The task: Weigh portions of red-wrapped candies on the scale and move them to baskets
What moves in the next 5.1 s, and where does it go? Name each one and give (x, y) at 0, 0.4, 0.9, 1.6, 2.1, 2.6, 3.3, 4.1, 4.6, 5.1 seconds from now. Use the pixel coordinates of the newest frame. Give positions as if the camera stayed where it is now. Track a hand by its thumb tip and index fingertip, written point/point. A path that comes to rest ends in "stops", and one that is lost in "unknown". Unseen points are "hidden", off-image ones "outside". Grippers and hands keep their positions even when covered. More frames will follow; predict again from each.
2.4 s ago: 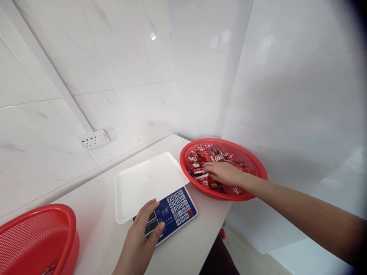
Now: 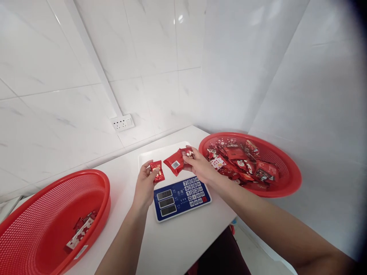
shiny red packet with gold character: (157, 171) (150, 177) (192, 185) (177, 192) (173, 194) (174, 194) (164, 197) (143, 203) (147, 201) (151, 201)
dark red candy packet: (188, 156) (184, 152) (201, 194) (188, 191) (183, 193) (185, 194) (175, 195) (152, 203) (155, 201) (159, 201)
orange-red packet with gold print: hidden hidden hidden hidden (239, 161) (244, 168) (245, 151) (168, 156) stops
left hand: (160, 167)/(154, 161) (152, 173)/(147, 167) (197, 182)/(185, 166) (181, 185)/(180, 179) (176, 187)/(176, 183) (177, 187)/(178, 185) (166, 192)/(167, 185) (145, 197)/(148, 191) (149, 197)/(151, 188) (152, 196)/(153, 185)
right hand: (182, 156)/(182, 149) (180, 152)/(181, 154) (193, 176)/(184, 166) (245, 174)/(245, 154) (240, 153)/(233, 142) (245, 172)/(244, 159) (245, 154)/(247, 151) (183, 149)/(182, 144) (244, 167)/(246, 165) unknown

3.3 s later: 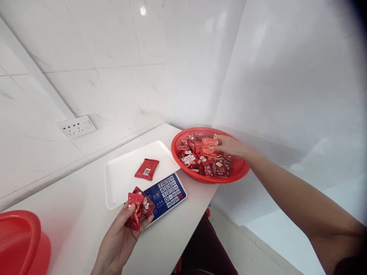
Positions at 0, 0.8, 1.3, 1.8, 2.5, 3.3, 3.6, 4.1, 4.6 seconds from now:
shiny red packet with gold character: (135, 211) (106, 228) (113, 222) (119, 220) (121, 218) (124, 216) stops
dark red candy packet: (147, 205) (118, 224) (123, 219) (129, 217) (132, 216) (134, 214) stops
orange-red packet with gold print: (210, 145) (134, 163) stops
left hand: (136, 203)/(137, 195) (108, 219)/(112, 210) (115, 215)/(117, 204) (119, 213)/(120, 200) (124, 212)/(126, 201) (127, 210)/(127, 200) (126, 209)/(127, 198) (124, 212)/(126, 201) (127, 210)/(128, 198)
right hand: (210, 148)/(212, 145) (153, 151)/(152, 146) (211, 159)/(212, 157) unknown

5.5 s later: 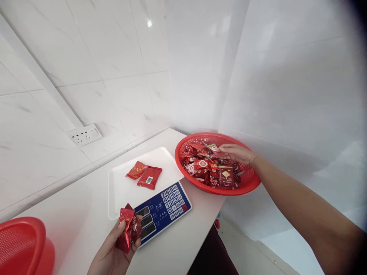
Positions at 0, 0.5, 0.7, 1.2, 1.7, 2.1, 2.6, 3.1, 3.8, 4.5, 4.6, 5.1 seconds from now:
shiny red packet with gold character: (126, 228) (126, 229) (126, 228) (121, 232) (107, 244) (99, 254) (92, 259) (110, 256) (122, 256) (124, 251) (125, 251) (130, 251)
dark red candy packet: (136, 226) (136, 226) (136, 226) (131, 230) (118, 241) (112, 249) (105, 255) (121, 253) (126, 235) (117, 243) stops
small gold-edged candy: (213, 147) (212, 165) (211, 167) (215, 155) (206, 148) (143, 180) (118, 204) stops
small orange-red candy: hidden hidden hidden hidden hidden hidden (147, 168) (149, 199) (150, 227) (151, 229) (151, 228) (153, 226)
left hand: (128, 221)/(129, 209) (128, 222)/(130, 209) (128, 221)/(129, 209) (122, 226)/(125, 214) (109, 234)/(113, 225) (100, 244)/(106, 234) (93, 251)/(99, 240) (112, 250)/(116, 233) (129, 252)/(131, 224) (134, 249)/(128, 235) (133, 249)/(128, 231) (129, 246)/(126, 233)
right hand: (219, 149)/(218, 151) (215, 168)/(207, 162) (213, 172)/(203, 156) (212, 157)/(209, 155) (204, 148)/(202, 145) (148, 177)/(145, 173) (147, 172)/(140, 169) (140, 192)/(140, 196) (136, 258)/(140, 245) (138, 252)/(147, 244) (138, 251)/(148, 243) (137, 248)/(147, 246)

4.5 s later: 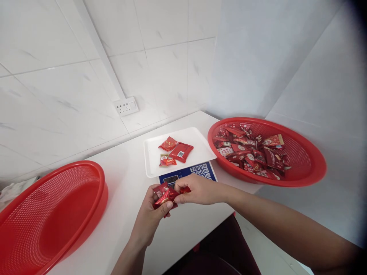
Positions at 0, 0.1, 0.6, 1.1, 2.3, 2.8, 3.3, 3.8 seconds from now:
shiny red packet with gold character: (165, 198) (165, 198) (169, 199) (169, 194) (167, 153) stops
dark red candy packet: (159, 191) (160, 191) (158, 191) (158, 189) (164, 203) (166, 204) (179, 220) (189, 229)
small orange-red candy: (185, 189) (185, 189) (187, 188) (187, 185) (185, 166) (171, 163) stops
left hand: (174, 198)/(166, 188) (173, 198)/(166, 186) (170, 195)/(165, 187) (169, 193)/(160, 178) (163, 190)/(168, 191) (170, 197)/(166, 184) (186, 217)/(182, 214) (199, 230)/(193, 225)
right hand: (176, 202)/(184, 199) (177, 201)/(184, 199) (176, 199)/(182, 200) (177, 194)/(181, 195) (177, 156)/(177, 158) (230, 151)/(222, 144) (241, 162)/(236, 150) (243, 162)/(238, 152)

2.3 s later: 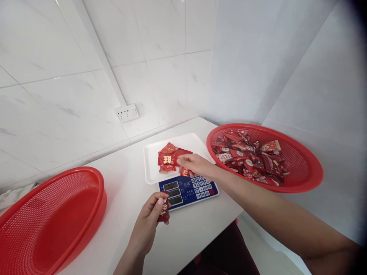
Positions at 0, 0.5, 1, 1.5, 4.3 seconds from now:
dark red candy packet: (163, 211) (166, 212) (179, 228) (190, 238) hidden
small orange-red candy: (185, 172) (170, 169) stops
left hand: (163, 197)/(168, 198) (170, 204)/(166, 191) (186, 225)/(182, 222) (200, 239)/(193, 233) unknown
right hand: (176, 162)/(176, 164) (228, 157)/(221, 150) (240, 168)/(235, 156) (241, 168)/(237, 158) (272, 161)/(260, 153)

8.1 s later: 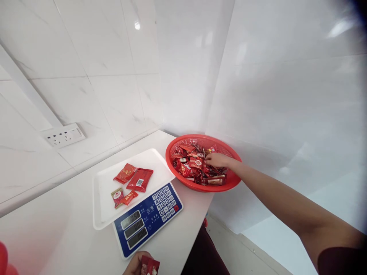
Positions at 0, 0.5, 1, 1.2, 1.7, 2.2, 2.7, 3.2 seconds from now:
small red candy: hidden (210, 153) (196, 154) (163, 172) (162, 182) (176, 264) (178, 264) outside
right hand: (203, 158)/(203, 157) (208, 158)/(209, 160) (195, 159)/(195, 160) (162, 177)/(160, 175) (153, 189)/(149, 182) outside/(160, 272) outside outside

